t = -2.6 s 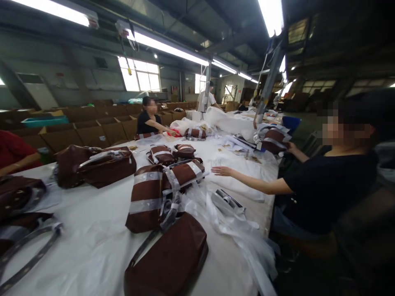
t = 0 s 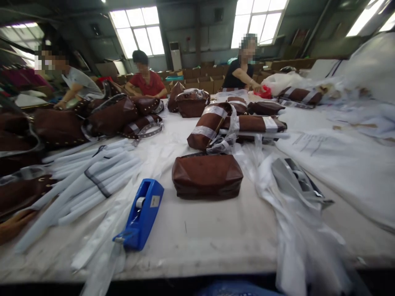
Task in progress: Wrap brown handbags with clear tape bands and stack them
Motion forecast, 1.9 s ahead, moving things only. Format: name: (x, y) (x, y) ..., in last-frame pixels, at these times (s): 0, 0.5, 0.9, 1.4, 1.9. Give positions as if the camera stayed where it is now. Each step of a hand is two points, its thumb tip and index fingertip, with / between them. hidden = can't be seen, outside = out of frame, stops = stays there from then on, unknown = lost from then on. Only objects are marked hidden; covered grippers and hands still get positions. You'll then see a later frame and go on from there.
brown handbag: (207, 176) (207, 176) (210, 175) (213, 207) (211, 205)

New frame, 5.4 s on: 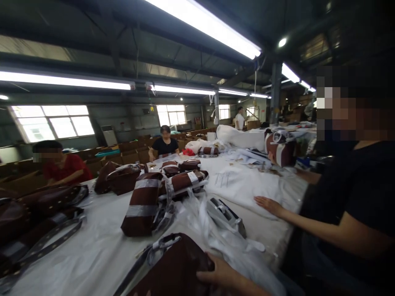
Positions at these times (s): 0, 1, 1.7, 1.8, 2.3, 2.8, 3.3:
brown handbag: (173, 270) outside outside outside outside outside outside
right hand: (198, 279)/(196, 260) outside/(129, 283) outside outside outside outside outside/(166, 260)

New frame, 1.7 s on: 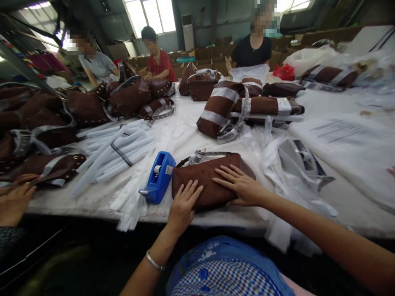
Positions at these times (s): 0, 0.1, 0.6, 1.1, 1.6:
left hand: (193, 202)/(203, 185) (190, 202)/(203, 190) (194, 204)/(207, 198) (204, 192)/(204, 178) (203, 187)/(198, 172)
right hand: (227, 196)/(214, 179) (234, 189)/(218, 181) (221, 193)/(216, 169) (210, 196)/(204, 177) (225, 176)/(230, 156)

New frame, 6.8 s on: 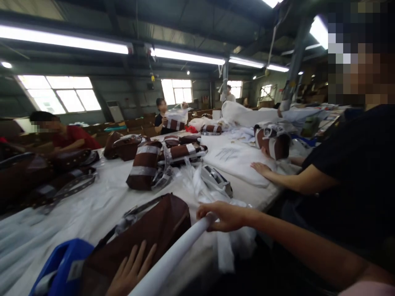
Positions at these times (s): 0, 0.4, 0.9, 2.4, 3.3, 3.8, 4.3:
brown handbag: (141, 243) (146, 240) (145, 239) (149, 238) (140, 243) (137, 244) (132, 237)
white foam tube: (173, 257) outside (167, 252) hidden hidden (164, 240) (151, 223)
left hand: (139, 270)/(156, 246) (138, 267)/(156, 243) (153, 278)/(154, 243) (161, 259)/(164, 234) (153, 264)/(162, 236) (146, 267)/(153, 239) (133, 254)/(137, 226)
right hand: (211, 230)/(196, 219) (201, 252)/(189, 247) (184, 228)/(177, 230) (187, 222)/(173, 228) (174, 223)/(173, 232) (164, 229)/(166, 225) (214, 199)/(211, 192)

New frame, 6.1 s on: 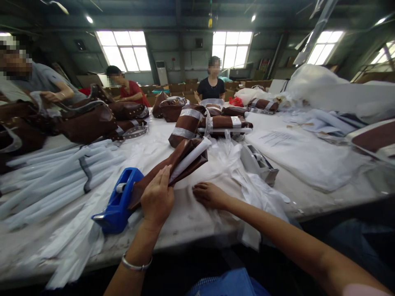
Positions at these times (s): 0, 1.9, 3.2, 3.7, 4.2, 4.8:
brown handbag: (170, 173) (168, 179) (166, 184) hidden hidden (177, 180)
white foam tube: (180, 168) (186, 171) (188, 177) hidden hidden (192, 181)
clear plastic strip: hidden outside (327, 155) outside hidden hidden
left hand: (168, 184)/(169, 165) (171, 187)/(173, 169) (175, 192)/(178, 173) unknown
right hand: (197, 200)/(193, 194) (285, 136)/(279, 133) (356, 125)/(343, 121) outside unknown

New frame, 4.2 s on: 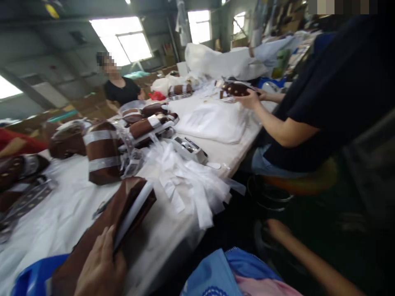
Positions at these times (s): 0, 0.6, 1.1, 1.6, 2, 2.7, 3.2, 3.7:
brown handbag: hidden (93, 243) (84, 246) (79, 248) (80, 242) (76, 245) stops
white foam tube: hidden (118, 225) (106, 225) (106, 223) (99, 222) stops
clear plastic strip: hidden hidden (155, 218) (141, 181) outside (154, 288) stops

